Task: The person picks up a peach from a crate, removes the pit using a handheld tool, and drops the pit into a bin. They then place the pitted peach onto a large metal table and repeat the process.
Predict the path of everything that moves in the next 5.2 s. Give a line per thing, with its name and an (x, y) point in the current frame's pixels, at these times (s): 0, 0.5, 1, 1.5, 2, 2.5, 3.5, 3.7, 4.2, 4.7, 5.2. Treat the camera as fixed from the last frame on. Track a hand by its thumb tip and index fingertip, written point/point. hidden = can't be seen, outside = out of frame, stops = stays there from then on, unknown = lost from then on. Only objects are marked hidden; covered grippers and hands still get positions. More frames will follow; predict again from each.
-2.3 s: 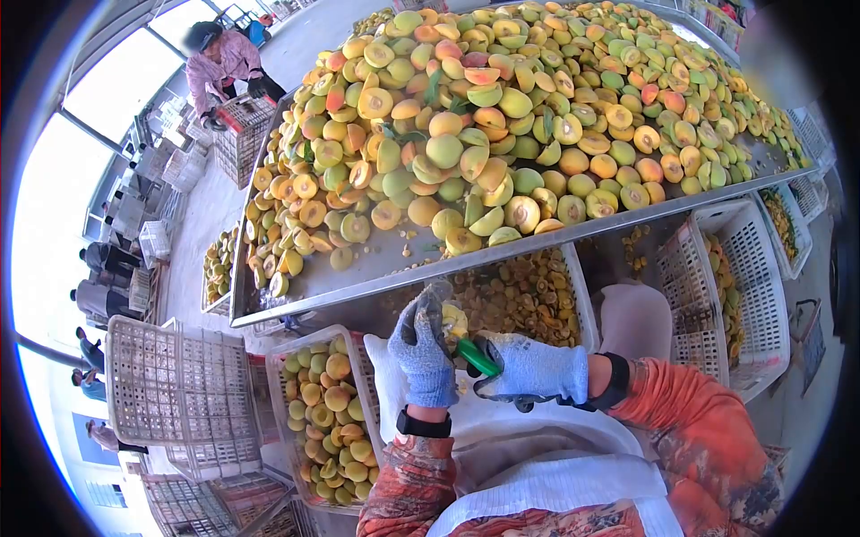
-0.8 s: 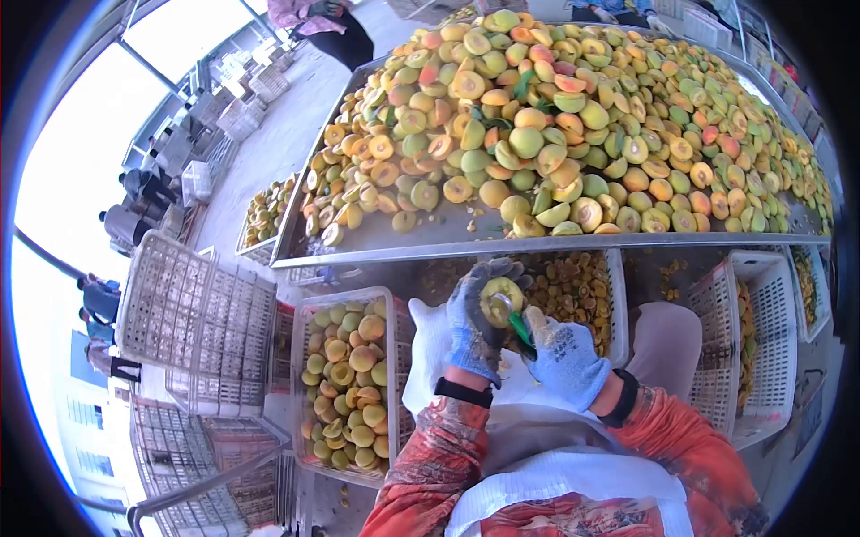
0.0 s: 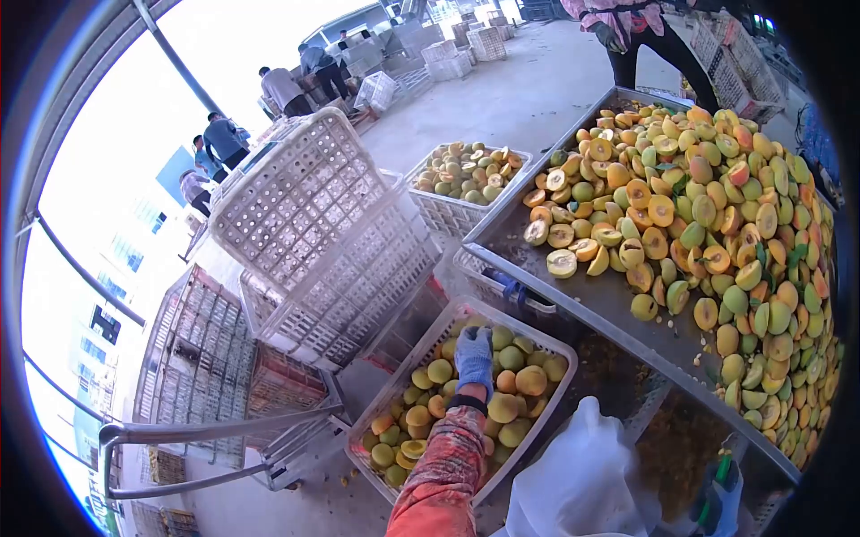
green-handled pitting tool: (723, 470) (711, 479) (729, 502) (746, 483) (726, 503) (739, 491) (710, 510) (717, 513) (704, 510) outside (729, 521)
yellow peach half: (705, 314) (705, 314) (705, 314) (711, 315) (669, 414) (677, 458) (704, 494) (707, 499) (701, 514) (699, 514) (733, 490)
left hand: (490, 331)/(482, 327) (506, 339)/(500, 326) (707, 319)/(700, 306) (711, 331)/(713, 308) (674, 410)/(676, 383) (686, 454)/(695, 422) (725, 469)/(723, 458) (732, 473)/(727, 464) (719, 499)/(725, 476) (711, 501)/(716, 482) (751, 470)/(754, 456)
right hand: (712, 484)/(720, 461) (700, 493)/(705, 477) (716, 520)/(728, 497) (738, 499)/(742, 483) (719, 520)/(729, 500) (726, 511)/(741, 487) (700, 530)/(720, 504) (705, 533)/(718, 512) (697, 523)/(708, 504) (701, 536)/outside outside/(714, 528)

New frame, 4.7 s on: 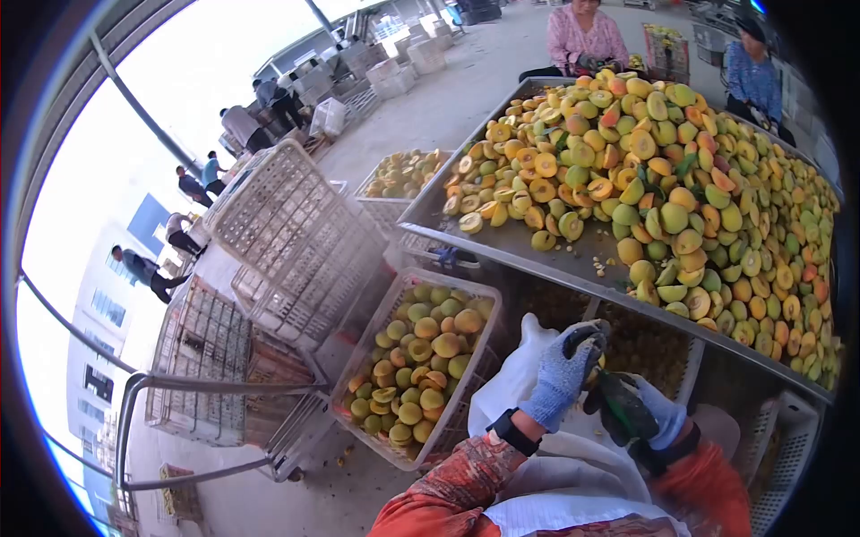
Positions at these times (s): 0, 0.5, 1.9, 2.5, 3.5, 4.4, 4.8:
green-handled pitting tool: (607, 397) (649, 377) (687, 359) (654, 359) (634, 357) (696, 377) (690, 380)
yellow peach half: (595, 362) (644, 348) (649, 316) (653, 326) hidden hidden hidden
left hand: (595, 343)/(599, 330) (648, 323)/(650, 313) (645, 288)/(660, 295) (643, 299)/(647, 297) (374, 354)/(365, 348) (641, 268)/(632, 249) (655, 276)/(646, 257)
right hand: (608, 384)/(591, 401) (635, 405)/(635, 387) (679, 369)/(684, 356) (647, 372)/(656, 345) (627, 365)/(630, 355) (685, 390)/(698, 371) (682, 394)/(690, 376)

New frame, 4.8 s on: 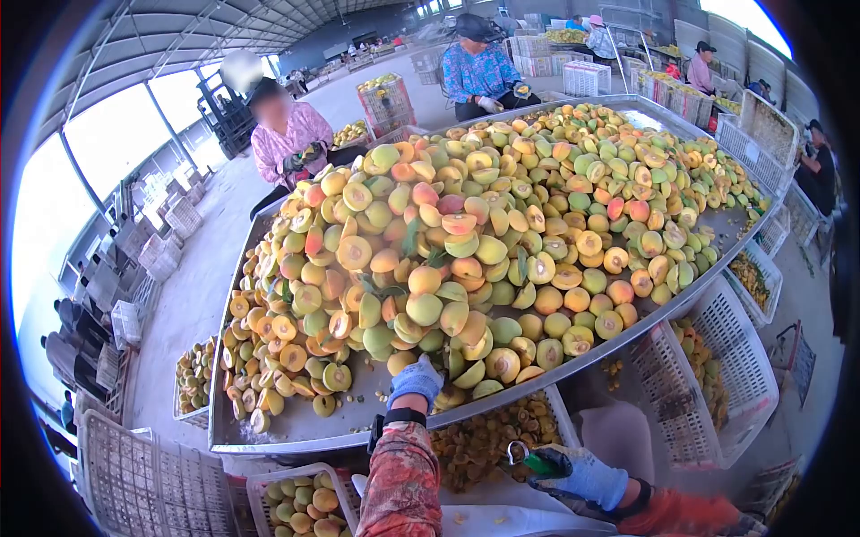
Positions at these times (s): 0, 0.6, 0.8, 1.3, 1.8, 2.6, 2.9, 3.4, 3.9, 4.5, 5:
green-handled pitting tool: (536, 463) (526, 449) (464, 474) (442, 502) (463, 483) (466, 492) (456, 507) (449, 510) outside (459, 513) (471, 525)
yellow peach half: (430, 368) (359, 411) (392, 458) (417, 492) (420, 503) (407, 498) (424, 504) (422, 514) (408, 526) (426, 485) (445, 497)
left hand: (442, 372)/(423, 357) (370, 422)/(352, 387) (364, 447)/(388, 424) (398, 489)/(394, 466) (390, 504)/(393, 472) (375, 495)/(383, 464) (404, 499)/(406, 474) (403, 507)/(405, 485) (397, 518)/(387, 500) (413, 479)/(406, 464) (435, 482)/(419, 469)
right hand: (535, 485)/(534, 457) (528, 470)/(526, 442) (472, 490)/(473, 462) (448, 520)/(458, 497) (456, 518)/(452, 487) (475, 508)/(471, 481) (472, 521)/(465, 494) (465, 529)/(461, 500) outside (463, 536)/(447, 514) outside/(458, 528)

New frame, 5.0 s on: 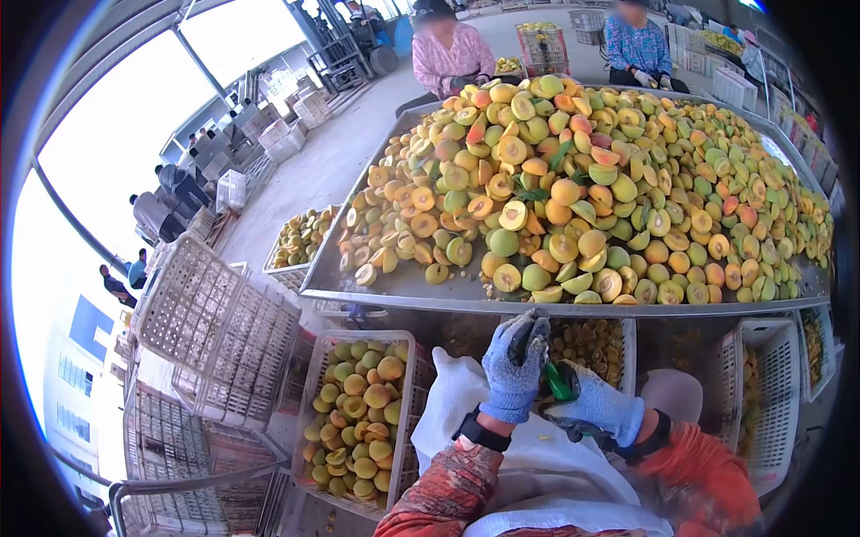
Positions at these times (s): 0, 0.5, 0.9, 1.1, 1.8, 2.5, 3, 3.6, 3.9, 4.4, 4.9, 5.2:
green-handled pitting tool: (555, 381) (569, 372) (567, 355) (569, 358) (576, 362) (574, 377) (587, 372) (577, 349) (550, 343) (576, 363) (573, 368) (557, 377)
yellow peach half: (540, 352) (556, 339) (563, 322) (562, 321) (569, 331) (570, 344) (575, 338) (516, 330) (529, 339) (522, 336) (340, 344) hidden
left hand: (541, 331)/(532, 313) (558, 319)/(552, 303) (556, 297)/(554, 289) (558, 302)/(556, 290) (568, 308)/(570, 303) (566, 325)/(570, 314) (567, 307)/(579, 307) (499, 306)/(518, 299) (515, 310)/(529, 300) (503, 309)/(516, 306) (347, 348)/(338, 343) (345, 326)/(336, 316)
right hand: (545, 408)/(540, 385) (560, 403)/(553, 377) (554, 381)/(554, 353) (560, 383)/(559, 356) (569, 388)/(567, 363) (567, 412)/(559, 386) (582, 399)/(567, 382) (573, 365)/(584, 344) (566, 362)/(559, 330) (565, 385)/(565, 360) (562, 384)/(568, 371) (546, 389)/(557, 368)

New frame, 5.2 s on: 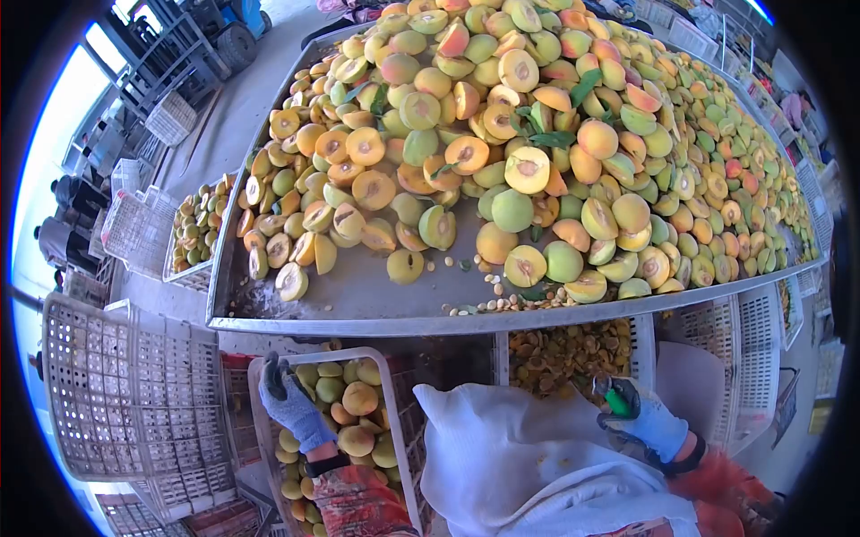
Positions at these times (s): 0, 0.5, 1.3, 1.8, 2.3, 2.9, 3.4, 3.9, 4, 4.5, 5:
green-handled pitting tool: (615, 400) (655, 408) (662, 430) (635, 452) (640, 475) (671, 489) (645, 453) (673, 469) (663, 458) (683, 469) (703, 418)
yellow peach half: (525, 266) (531, 248) (570, 407) (603, 440) (630, 456) (638, 463) (633, 431) (659, 444) (645, 434) (663, 437) (641, 396)
left hand: (285, 372)/(267, 359) (545, 275)/(539, 239) (558, 400)/(578, 369) (617, 445)/(594, 410) (630, 462)/(623, 426) (643, 452)/(639, 427) (639, 417)/(633, 401) (667, 426)/(668, 403) (654, 418)/(648, 399) (673, 419)/(671, 395) (657, 381)/(645, 359)
right hand: (607, 419)/(612, 386) (644, 427)/(649, 396) (658, 457)/(669, 411) (632, 474)/(648, 434) (634, 498)/(642, 470) (674, 510)/(642, 508) (636, 476)/(644, 449) (666, 503)/(660, 477) (659, 481)/(655, 458) (679, 502)/(660, 483) (698, 455)/(682, 430)

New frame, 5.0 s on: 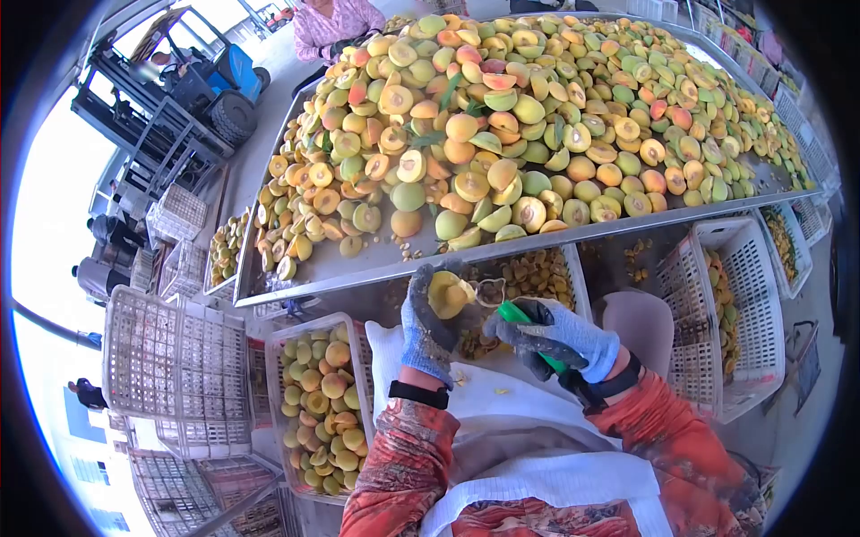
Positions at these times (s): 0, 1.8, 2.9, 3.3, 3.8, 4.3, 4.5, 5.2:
green-handled pitting tool: (512, 313) (494, 324) (466, 295) (467, 305) (504, 325) (461, 325) (457, 328) (471, 337)
green-skinned peach half: (451, 224) (451, 224) (434, 283) (428, 292) (388, 296) (431, 317) (433, 323) (445, 323)
left hand: (440, 274)/(451, 266) (328, 431)/(321, 425) (410, 261)/(430, 256) (413, 295)/(420, 267) (393, 301)/(395, 272) (425, 317)/(424, 293) (427, 314)/(421, 297) (437, 304)/(438, 294)
right hand: (507, 348)/(495, 325) (490, 345)/(488, 322) (470, 320)/(477, 290) (468, 331)/(477, 302) (504, 345)/(505, 311) (467, 347)/(473, 310) (465, 351)/(468, 314) (470, 361)/(478, 356)

